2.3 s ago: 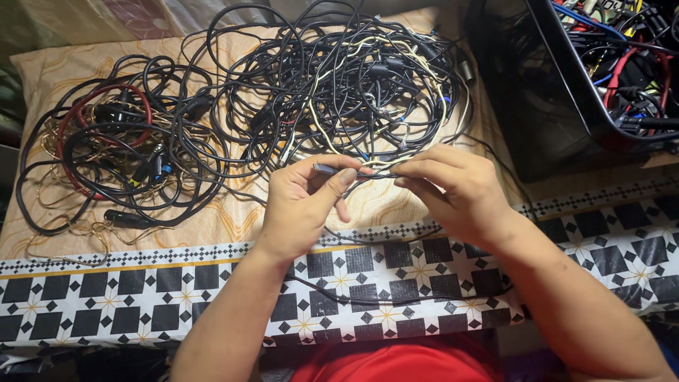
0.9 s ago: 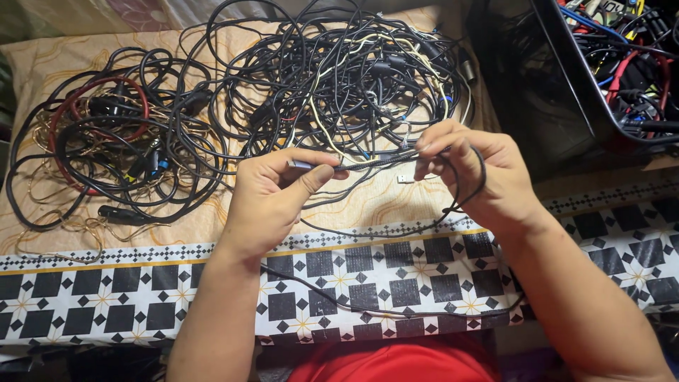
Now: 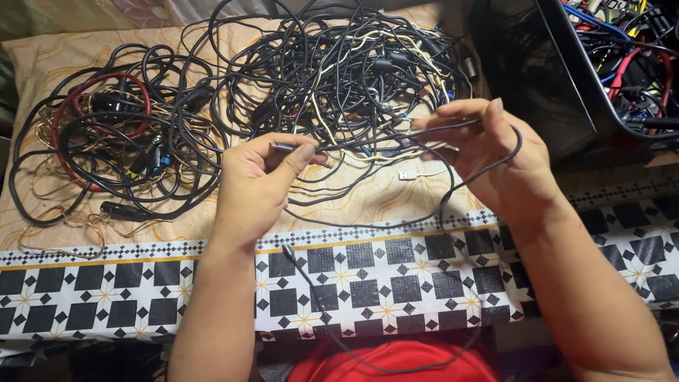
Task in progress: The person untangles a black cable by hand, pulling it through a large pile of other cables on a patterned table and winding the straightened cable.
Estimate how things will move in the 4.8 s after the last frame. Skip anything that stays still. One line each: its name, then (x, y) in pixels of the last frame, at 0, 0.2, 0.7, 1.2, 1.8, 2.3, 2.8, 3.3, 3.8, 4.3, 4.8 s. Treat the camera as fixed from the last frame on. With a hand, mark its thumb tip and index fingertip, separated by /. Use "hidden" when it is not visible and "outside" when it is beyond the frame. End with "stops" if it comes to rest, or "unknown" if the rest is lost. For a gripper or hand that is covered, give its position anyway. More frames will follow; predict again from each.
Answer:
black cable with gray plug: (408, 134) (422, 124) (389, 115) (336, 108) (344, 111) (400, 158) (403, 160) (398, 161) (391, 165) (394, 173) (400, 196)
left hand: (311, 150)/(316, 144) (302, 145)/(306, 143) (230, 121)/(234, 120) (241, 119)/(245, 118) (256, 130)/(264, 127) (321, 157)/(331, 160) (329, 157)/(336, 157) (339, 161)/(346, 160) (339, 164)/(346, 159) (343, 178)/(350, 167) (341, 197)/(348, 184)
right hand: (501, 103)/(448, 114) (522, 96)/(475, 102) (539, 94)/(510, 94) (375, 232)/(380, 197) (457, 210)/(450, 200) (421, 165)/(437, 145) (429, 164)/(414, 153) (417, 166)/(412, 145) (418, 176)/(403, 161) (436, 174)/(421, 168) (441, 186)/(423, 193)

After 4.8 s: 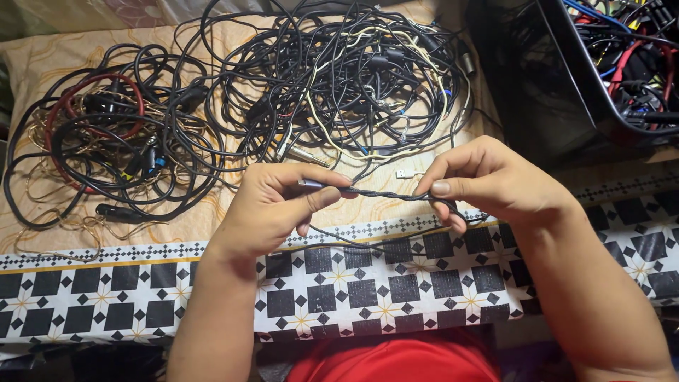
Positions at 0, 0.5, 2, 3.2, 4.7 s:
black cable with gray plug: (398, 196) (394, 184) (390, 195) (381, 191) (396, 174)
left hand: (338, 198)/(345, 184) (333, 194)/(343, 180) (361, 199)/(357, 171) (366, 200)/(369, 188) (353, 195)/(354, 185)
right hand: (440, 185)/(421, 193) (439, 177)/(419, 181) (420, 189)/(404, 189) (396, 193)/(386, 177) (450, 157)/(429, 155)

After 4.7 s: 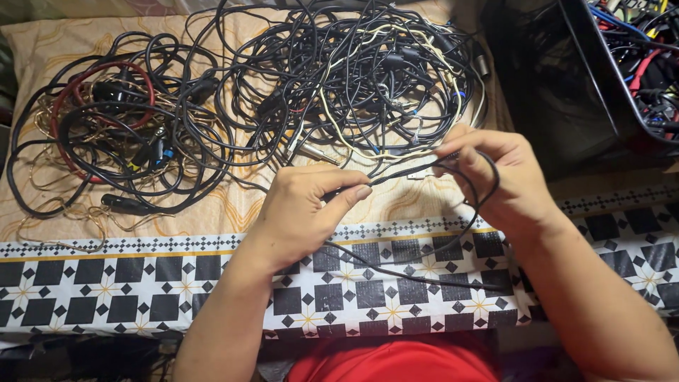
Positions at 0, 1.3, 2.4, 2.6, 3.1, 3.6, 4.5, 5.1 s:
black cable with gray plug: (408, 171) (404, 118) (397, 157) (399, 160) (390, 164) (390, 178) (398, 183) (396, 189)
left hand: (363, 191)/(364, 180) (279, 140)/(275, 135) (321, 149)/(319, 140) (340, 161)/(338, 152) (362, 175)/(363, 169) (372, 185)/(370, 174) (348, 165)/(375, 182) (375, 194)/(372, 174)
right hand: (465, 155)/(443, 153) (536, 110)/(504, 93) (437, 235)/(413, 228) (407, 187)/(416, 171) (425, 185)/(406, 159) (418, 186)/(402, 173) (433, 178)/(422, 173) (419, 189)/(405, 183)

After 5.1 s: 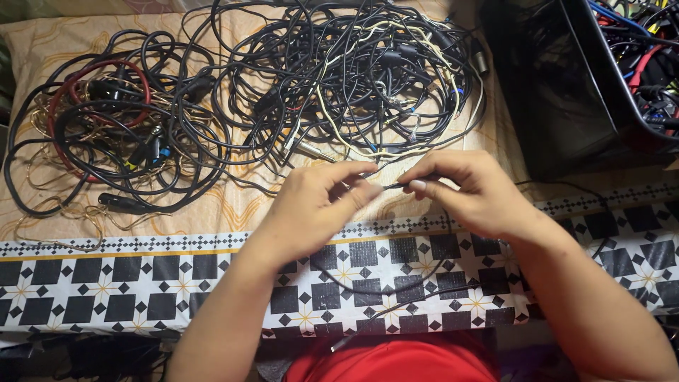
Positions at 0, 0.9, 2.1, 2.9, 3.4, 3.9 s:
left hand: (373, 192)/(371, 172) (379, 205)/(385, 196) (381, 199)/(390, 200) (376, 190)/(383, 192) (371, 188)/(374, 186) (368, 193)/(371, 182)
right hand: (417, 187)/(404, 181) (407, 190)/(405, 174) (405, 193)/(396, 175) (405, 209)/(395, 197) (408, 204)/(399, 188) (430, 175)/(418, 174)

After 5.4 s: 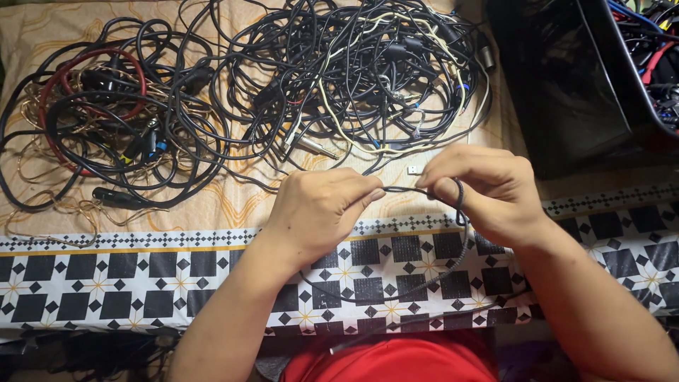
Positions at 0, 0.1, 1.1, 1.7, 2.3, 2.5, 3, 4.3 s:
black cable with gray plug: (403, 189) (401, 188) (415, 167) (398, 152) (382, 179) (383, 176) (384, 160) (388, 191)
left hand: (377, 193)/(378, 187) (376, 191)/(376, 184) (355, 177)/(356, 169) (321, 156)/(320, 148) (320, 156)/(320, 149) (328, 160)/(327, 155) (320, 152)/(319, 144) (380, 202)/(379, 187)
right hand: (435, 191)/(428, 190) (434, 195)/(427, 190) (505, 137)/(484, 115) (490, 126)/(484, 104) (413, 205)/(394, 185) (393, 229)/(379, 220) (529, 105)/(528, 97) (401, 204)/(395, 184)

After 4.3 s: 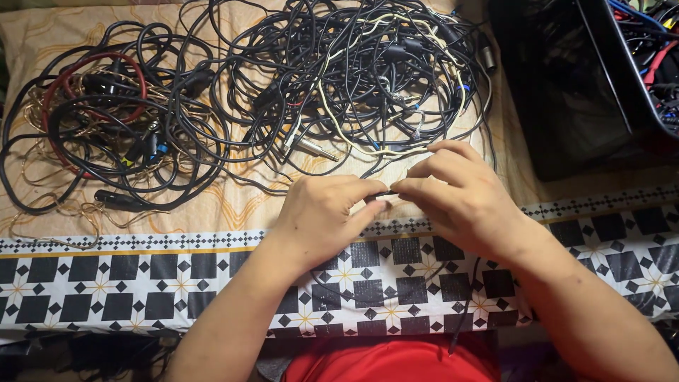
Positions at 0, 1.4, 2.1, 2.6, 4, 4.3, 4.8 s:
left hand: (383, 204)/(382, 189) (383, 202)/(391, 188) (348, 167)/(384, 197) (386, 205)/(389, 191) (371, 199)/(382, 183) (381, 201)/(387, 185) (381, 199)/(388, 187)
right hand: (404, 205)/(398, 185) (414, 186)/(417, 169) (417, 190)/(400, 169) (413, 190)/(409, 160) (419, 216)/(407, 207) (410, 209)/(406, 196) (433, 186)/(404, 193)

